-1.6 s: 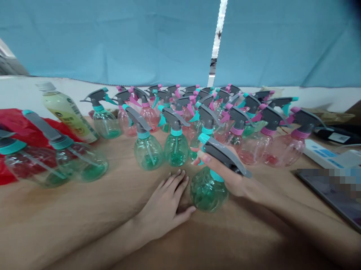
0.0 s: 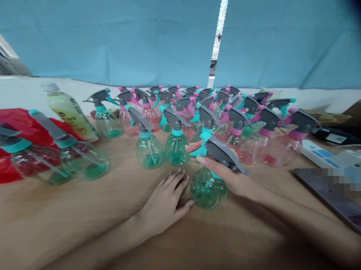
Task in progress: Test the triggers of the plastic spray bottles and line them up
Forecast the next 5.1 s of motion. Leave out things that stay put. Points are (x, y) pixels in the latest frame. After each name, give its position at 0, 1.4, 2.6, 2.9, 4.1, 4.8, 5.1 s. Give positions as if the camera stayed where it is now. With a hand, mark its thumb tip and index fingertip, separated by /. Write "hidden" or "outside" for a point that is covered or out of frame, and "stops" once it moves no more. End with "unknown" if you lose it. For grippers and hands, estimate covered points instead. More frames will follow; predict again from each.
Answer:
right hand: (198, 161)/(192, 150) (201, 159)/(202, 166) (200, 163)/(193, 154) (200, 163)/(193, 154) (199, 162)/(195, 158) (202, 158)/(209, 165) (202, 156)/(206, 160)

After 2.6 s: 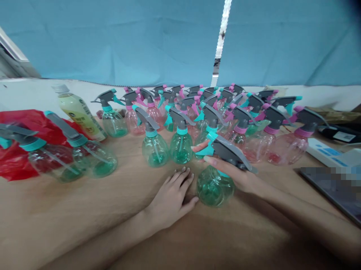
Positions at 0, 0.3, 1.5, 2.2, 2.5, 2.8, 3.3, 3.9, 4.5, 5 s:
right hand: (206, 160)/(199, 151) (206, 160)/(199, 152) (205, 159)/(200, 155) (208, 155)/(215, 162) (208, 153)/(212, 157) (207, 156)/(203, 148) (207, 157)/(203, 145) (207, 159)/(203, 144) (207, 156)/(203, 150) (208, 156)/(203, 155)

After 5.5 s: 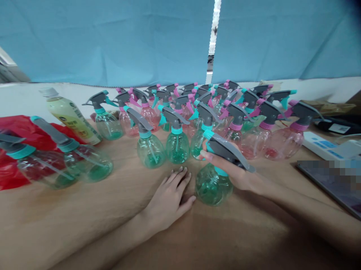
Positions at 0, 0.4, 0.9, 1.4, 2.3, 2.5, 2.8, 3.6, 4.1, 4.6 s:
green spray bottle with grey and teal trigger: (215, 177) (215, 177) (214, 176) (214, 176) (214, 176) (214, 176) (215, 177) (215, 180) (188, 189) (137, 200)
left hand: (194, 197)/(190, 175) (194, 197)/(191, 175) (193, 197)/(191, 176) (193, 197)/(191, 176) (193, 197)/(191, 176) (193, 197)/(191, 177) (194, 197)/(193, 176) (192, 196)/(192, 176) (195, 211)/(179, 174) (150, 214)/(128, 183)
right hand: (203, 155)/(213, 164) (202, 157)/(202, 157) (202, 156)/(198, 151) (201, 156)/(197, 150) (202, 155)/(202, 155) (201, 155)/(201, 155) (202, 154)/(201, 154) (201, 157)/(199, 153) (167, 170)/(166, 155) (89, 207)/(107, 181)

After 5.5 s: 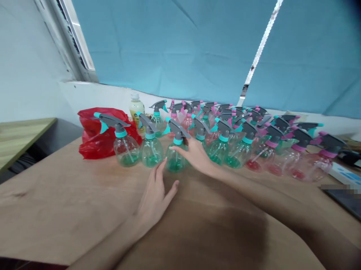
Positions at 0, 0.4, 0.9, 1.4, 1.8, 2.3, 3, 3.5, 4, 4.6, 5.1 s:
green spray bottle with grey and teal trigger: (177, 151) (176, 147) (175, 143) stops
green spray bottle with grey and teal trigger: (199, 137) (199, 137) (199, 137) (199, 137) (198, 146) (207, 165) (257, 191) (269, 184) (273, 172) stops
left hand: (174, 180)/(167, 160) (176, 183)/(173, 164) (178, 184)/(176, 166) (184, 188)/(185, 168) (188, 190)/(187, 166) (195, 191)/(190, 165) (256, 219)/(242, 178) (271, 215)/(257, 174) (236, 201)/(235, 176) (237, 200)/(235, 181) (237, 199)/(236, 181)
right hand: (171, 146)/(175, 142) (170, 143)/(175, 136) (203, 149)/(202, 143) (195, 143)/(201, 136) (191, 143)/(198, 137) (203, 167)/(203, 157) (260, 191)/(247, 163) (266, 167)/(259, 159) (262, 157)/(252, 154) (266, 153)/(259, 160) (266, 155)/(256, 158)

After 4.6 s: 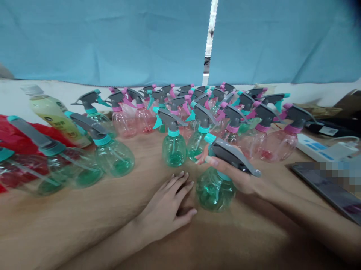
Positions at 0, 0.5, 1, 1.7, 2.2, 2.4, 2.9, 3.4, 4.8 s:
right hand: (206, 159)/(204, 166) (208, 160)/(201, 164) (205, 162)/(195, 149) (206, 161)/(195, 149) unknown

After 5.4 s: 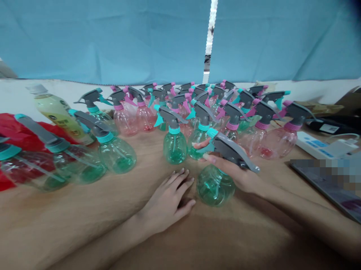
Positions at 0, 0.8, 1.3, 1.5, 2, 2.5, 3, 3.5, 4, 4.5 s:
right hand: (206, 158)/(200, 150) (206, 155)/(203, 155) (206, 154)/(205, 160) (207, 153)/(205, 160) (207, 158)/(201, 152) (206, 159)/(200, 151) (205, 159)/(199, 149) (205, 159)/(199, 150) (205, 158)/(200, 153) (207, 156)/(205, 160)

